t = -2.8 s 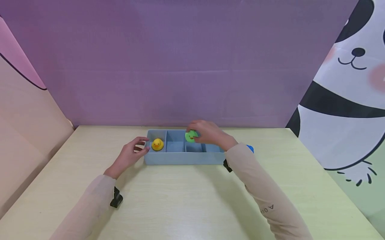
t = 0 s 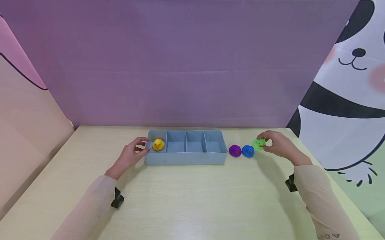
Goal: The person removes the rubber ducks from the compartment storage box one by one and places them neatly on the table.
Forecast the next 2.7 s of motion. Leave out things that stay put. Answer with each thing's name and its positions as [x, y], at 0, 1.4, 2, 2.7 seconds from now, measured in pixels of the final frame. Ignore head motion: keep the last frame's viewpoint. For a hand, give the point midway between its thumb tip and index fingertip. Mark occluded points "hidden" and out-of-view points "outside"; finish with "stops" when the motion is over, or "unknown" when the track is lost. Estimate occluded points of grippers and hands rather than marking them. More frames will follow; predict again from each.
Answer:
green rubber duck: [259, 144] [261, 152] stops

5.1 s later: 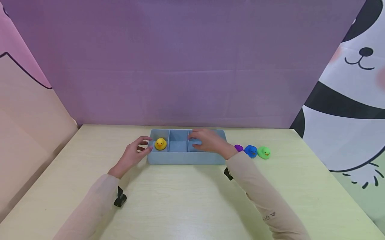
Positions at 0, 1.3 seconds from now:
right hand: [198, 143] [170, 139]

